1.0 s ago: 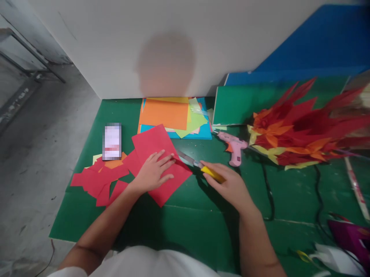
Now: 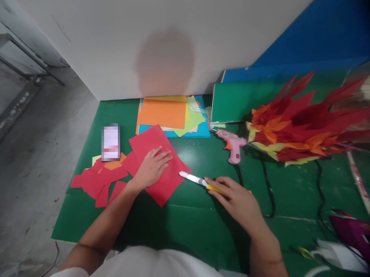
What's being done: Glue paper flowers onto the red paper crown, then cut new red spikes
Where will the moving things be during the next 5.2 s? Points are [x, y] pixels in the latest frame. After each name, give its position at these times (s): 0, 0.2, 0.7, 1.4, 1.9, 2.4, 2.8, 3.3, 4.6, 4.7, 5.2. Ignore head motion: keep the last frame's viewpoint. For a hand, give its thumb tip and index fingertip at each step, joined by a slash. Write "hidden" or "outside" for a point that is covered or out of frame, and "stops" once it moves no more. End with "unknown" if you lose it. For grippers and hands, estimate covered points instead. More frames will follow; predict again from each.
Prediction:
yellow utility knife: [207, 185] [203, 184] [210, 190] [210, 188] [200, 184] [192, 182] [193, 182] [197, 180] [194, 169] stops
left hand: [166, 163]/[173, 157] [168, 164]/[172, 158] [172, 157]/[175, 152] [173, 155]/[175, 151] [175, 157]/[176, 151] [176, 157]/[170, 142] [176, 158]/[169, 142] [177, 159]/[170, 142] [173, 153]/[174, 153] [174, 153]/[174, 151] [171, 153]/[168, 140]
right hand: [211, 189]/[205, 179] [205, 187]/[199, 178] [215, 194]/[207, 184] [216, 193]/[207, 183] [204, 187]/[197, 176] [192, 184]/[188, 173] [194, 184]/[190, 173] [199, 183]/[194, 173] [197, 171]/[190, 164] stops

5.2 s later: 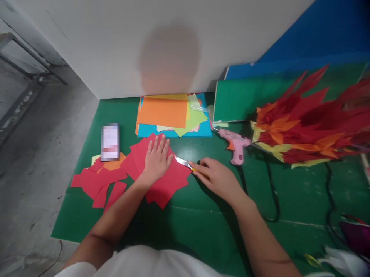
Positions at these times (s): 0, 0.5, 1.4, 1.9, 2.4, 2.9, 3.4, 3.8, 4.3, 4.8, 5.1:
yellow utility knife: [193, 168] [189, 165] [179, 145] [194, 135] stops
stack of red paper sheets: [160, 170] [159, 170] [159, 171] [158, 171] [158, 175] [157, 178] [154, 188] [172, 184] [183, 151] [192, 145] [196, 153]
small red paper scrap: [117, 193] [117, 193] [117, 193] [117, 193] [117, 193] [117, 193] [117, 193] [117, 193] [117, 193] [121, 185] [111, 187]
left hand: [171, 154]/[168, 140] [177, 157]/[166, 138] [177, 158]/[164, 136] [154, 146]/[137, 131] [155, 152]/[146, 138] [158, 153]/[145, 139] [160, 155]/[151, 138] [160, 150]/[156, 149] [158, 166]/[139, 143] [142, 205]/[130, 181] [138, 193]/[105, 166]
right hand: [195, 171]/[189, 164] [191, 168]/[186, 160] [181, 148]/[178, 140] [176, 160]/[179, 139] [171, 170]/[170, 148] [166, 169]/[171, 143] [171, 172]/[174, 145] [192, 158]/[196, 136] [197, 154]/[199, 146] [206, 151]/[211, 145] [208, 161]/[208, 157]

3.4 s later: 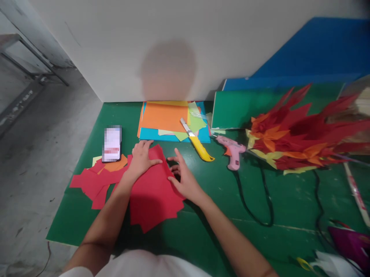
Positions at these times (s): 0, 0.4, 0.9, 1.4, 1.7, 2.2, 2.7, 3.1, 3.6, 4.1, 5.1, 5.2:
stack of red paper sheets: [154, 190] [173, 186] [184, 155] [193, 150] [196, 157] [175, 164] [175, 176] [176, 180] [177, 185] [175, 185] stops
small red paper scrap: [117, 193] [117, 193] [117, 193] [122, 186] [114, 187] [109, 194] stops
left hand: [161, 158]/[153, 141] [161, 153]/[157, 152] [159, 169]/[142, 146] [141, 207]/[131, 182] [139, 194]/[108, 167] [152, 165]/[142, 153] [157, 154]/[160, 149] [166, 154]/[172, 144] [172, 157]/[176, 150] [162, 150]/[163, 145] [167, 150]/[166, 139] [169, 151]/[167, 138]
right hand: [171, 175]/[175, 149] [193, 162]/[197, 141] [197, 158]/[199, 151] [206, 156]/[210, 150] [207, 165]/[208, 161] [191, 166]/[192, 152] [200, 159]/[202, 147] [174, 158]/[175, 145] [179, 151]/[181, 150] [185, 150]/[182, 147] [178, 159]/[173, 154] [180, 157]/[174, 151]

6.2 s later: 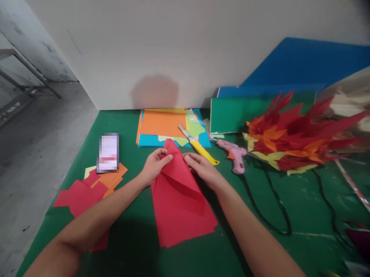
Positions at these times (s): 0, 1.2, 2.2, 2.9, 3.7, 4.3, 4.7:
left hand: [174, 154]/[168, 154] [173, 163]/[178, 162] [175, 162]/[170, 150] [178, 166]/[181, 160] [178, 166]/[180, 160] [181, 174]/[185, 170] [182, 176]/[186, 174]

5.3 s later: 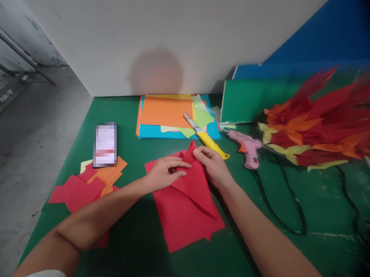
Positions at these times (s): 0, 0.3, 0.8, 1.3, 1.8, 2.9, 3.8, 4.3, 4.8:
left hand: [187, 172]/[192, 168] [187, 173]/[193, 168] [188, 175]/[192, 166] [187, 175]/[193, 166] [185, 178]/[197, 166] [185, 180]/[198, 166] stops

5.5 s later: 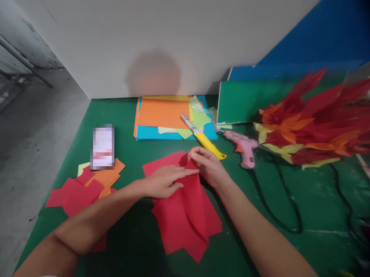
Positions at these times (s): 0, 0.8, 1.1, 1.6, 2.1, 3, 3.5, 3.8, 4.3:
left hand: [182, 183]/[200, 171] [177, 161]/[179, 142] [171, 157]/[174, 148] [169, 155]/[172, 151] [166, 155]/[170, 151] [166, 158]/[172, 155] [166, 156]/[174, 152] [164, 159]/[177, 150] [165, 158]/[178, 151]
right hand: [191, 153]/[193, 157] [184, 160]/[184, 143] [183, 163]/[177, 152] [177, 177]/[168, 166] [178, 177]/[167, 167] [176, 168]/[171, 162] [189, 168]/[176, 156] [203, 183]/[189, 172] [206, 181]/[202, 177]

